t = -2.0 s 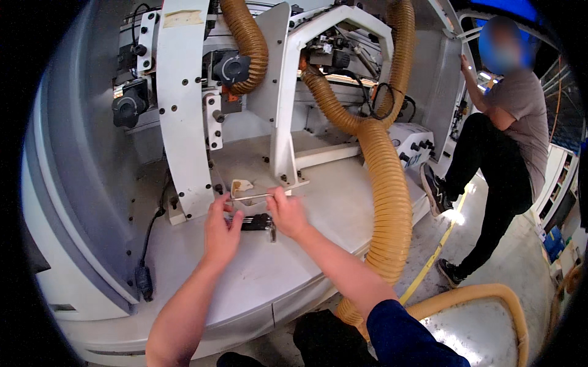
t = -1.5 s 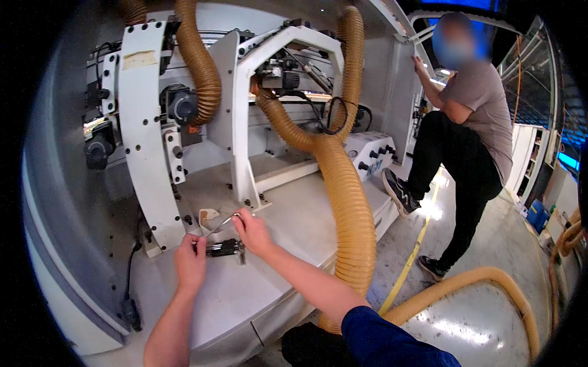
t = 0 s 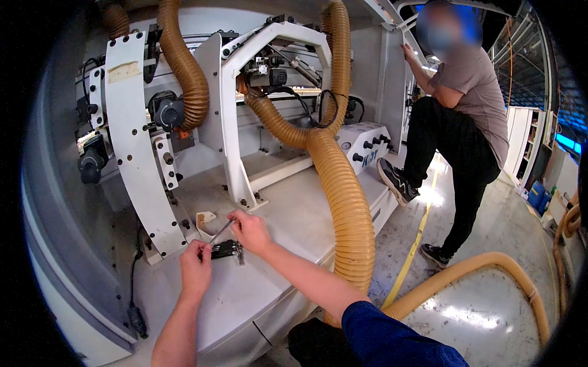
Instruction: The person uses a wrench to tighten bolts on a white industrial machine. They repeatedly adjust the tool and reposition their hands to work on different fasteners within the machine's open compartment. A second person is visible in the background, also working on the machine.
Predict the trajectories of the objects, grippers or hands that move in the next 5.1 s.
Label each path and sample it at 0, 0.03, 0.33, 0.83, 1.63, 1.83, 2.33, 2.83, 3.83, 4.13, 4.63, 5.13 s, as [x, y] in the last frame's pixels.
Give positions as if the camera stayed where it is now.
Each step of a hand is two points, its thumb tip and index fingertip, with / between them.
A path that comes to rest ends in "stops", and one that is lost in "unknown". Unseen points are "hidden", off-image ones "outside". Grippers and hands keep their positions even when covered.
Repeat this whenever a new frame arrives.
silver wrench: [219, 233] [219, 233] [218, 235] [219, 235] [223, 229] [222, 233] [221, 232] [222, 231] [223, 231] [222, 237] [195, 211] [195, 212]
thin long hex key: hidden hidden hidden hidden hidden hidden hidden hidden hidden hidden [236, 227] [224, 215]
left hand: [207, 245]/[206, 249] [207, 245]/[206, 249] [208, 246]/[206, 249] [213, 247]/[210, 249] [206, 242]/[207, 252] [205, 248]/[207, 249] [207, 248]/[206, 247] [209, 248]/[206, 248] [212, 249]/[210, 251] [216, 250]/[213, 250] [200, 232]/[201, 231] [199, 238]/[200, 237]

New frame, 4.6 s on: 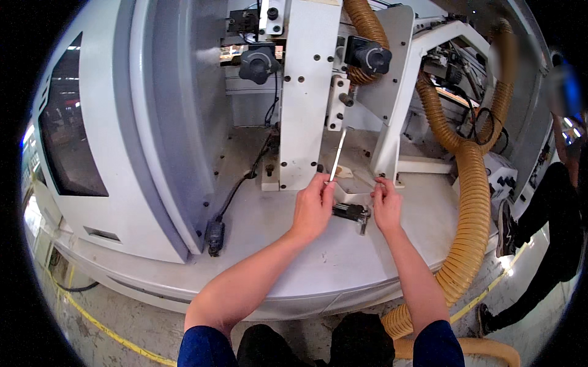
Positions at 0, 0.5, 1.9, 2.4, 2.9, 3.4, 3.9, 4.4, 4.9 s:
silver wrench: [336, 161] [334, 161] [317, 196] [339, 186] [322, 164] [331, 179] [347, 194] [344, 195] [343, 197]
thin long hex key: [360, 194] [354, 177] [354, 176] [352, 176] [357, 179] [355, 175] [359, 175] [354, 178] [353, 176]
left hand: [332, 183]/[332, 182] [325, 188]/[326, 187] [332, 194]/[334, 196] [336, 203]/[328, 207] [329, 190]/[323, 197] [332, 201]/[322, 206] [333, 207]/[326, 211] stops
right hand: [373, 187]/[372, 180] [363, 183]/[363, 179] [362, 185]/[362, 181] [362, 185]/[362, 179] [364, 188]/[364, 182] [362, 186]/[364, 178] [361, 188]/[366, 175] [358, 188]/[360, 183] [360, 189]/[360, 182]

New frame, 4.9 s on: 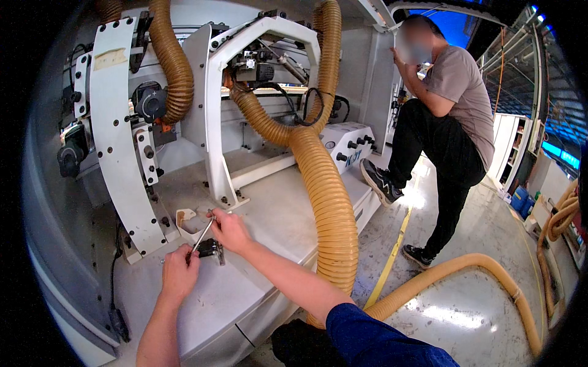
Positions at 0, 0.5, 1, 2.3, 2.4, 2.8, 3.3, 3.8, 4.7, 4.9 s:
silver wrench: [201, 237] [201, 239] [203, 237] [160, 281] [161, 290] [168, 284] [146, 284] [69, 278] [135, 290] [129, 295]
thin long hex key: [202, 213] [201, 215] [202, 214] [188, 228] [187, 229] [190, 228] [194, 228] stops
left hand: [194, 254]/[191, 257] [194, 255]/[193, 257] [195, 254]/[195, 256] [159, 303]/[158, 301] [153, 307]/[151, 304] [159, 303]/[155, 300] [139, 303]/[138, 301] [85, 323]/[89, 310] [134, 313]/[132, 316] [133, 322]/[132, 323]
right hand: [214, 221]/[211, 215] [213, 221]/[210, 216] [215, 221]/[211, 216] [209, 228]/[213, 229] [198, 229]/[201, 227] [213, 228]/[210, 222] [206, 236]/[202, 225] [222, 229]/[217, 220] [212, 237]/[208, 227] [201, 241]/[198, 232]

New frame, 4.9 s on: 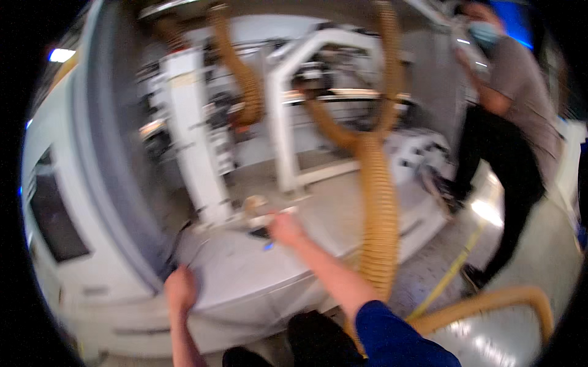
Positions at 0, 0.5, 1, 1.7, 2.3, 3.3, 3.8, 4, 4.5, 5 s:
silver wrench: [195, 254] [212, 255] [201, 254] [202, 254] [192, 251] [139, 217] [55, 262] [79, 266] [175, 266] [178, 249]
left hand: [190, 274]/[188, 275] [204, 271]/[202, 272] [193, 269]/[192, 272] [193, 270]/[191, 272] [188, 265]/[188, 265] [144, 244]/[152, 243] [54, 265]/[55, 255] unknown
right hand: [272, 225]/[271, 217] [291, 223]/[288, 215] [280, 225]/[279, 216] [279, 222]/[277, 214] [281, 223]/[280, 215] [288, 218]/[286, 210] [275, 229]/[273, 220] [271, 223]/[270, 215] [278, 223]/[277, 217] [278, 224]/[278, 215]

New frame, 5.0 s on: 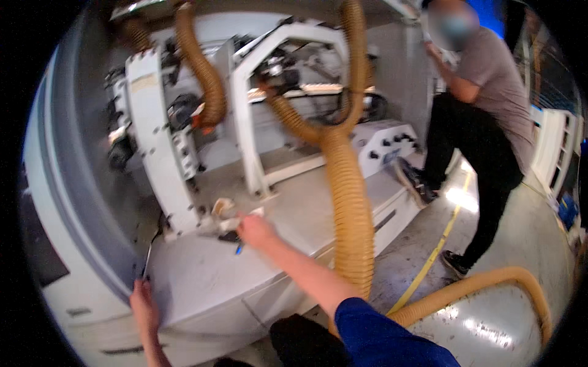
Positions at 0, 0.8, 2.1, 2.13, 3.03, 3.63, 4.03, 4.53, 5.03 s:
silver wrench: [147, 261] [150, 258] [154, 263] [155, 265] [144, 263] [156, 271] [162, 261] [145, 267] [154, 269]
right hand: [245, 224]/[244, 215] [247, 222]/[246, 215] [253, 217]/[255, 213] [253, 217]/[255, 213] [245, 222]/[250, 217] [243, 220]/[246, 217] [261, 217]/[262, 213] [247, 222]/[248, 219] [247, 220]/[251, 217]

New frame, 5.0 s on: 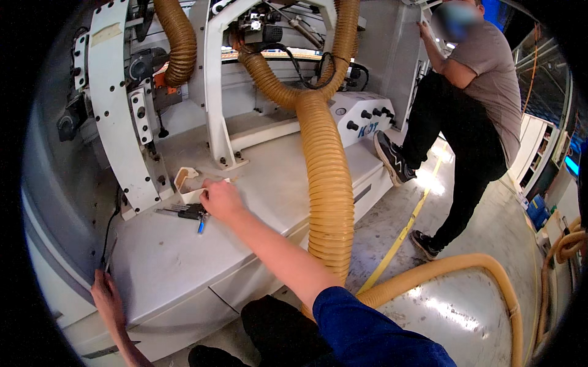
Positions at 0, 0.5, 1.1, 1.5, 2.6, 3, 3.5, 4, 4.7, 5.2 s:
silver wrench: [108, 257] [112, 253] [114, 258] [110, 258] [119, 261] [122, 257] [128, 258] [128, 249] [118, 253] [127, 251]
left hand: [103, 275]/[104, 280] [105, 277]/[105, 280] [109, 276]/[108, 281] [104, 277]/[105, 280] [110, 280]/[108, 287] [110, 277]/[109, 284] [126, 274]/[123, 276] [126, 267]/[124, 271] [114, 272]/[114, 277] [122, 269]/[122, 270]
right hand: [204, 194]/[207, 190] [205, 194]/[208, 190] [208, 193]/[210, 188] [203, 193]/[205, 189] [204, 194]/[207, 189] [207, 192]/[210, 189] [219, 188]/[220, 183] [220, 190]/[217, 172] [220, 204]/[224, 189] [218, 205]/[221, 192]

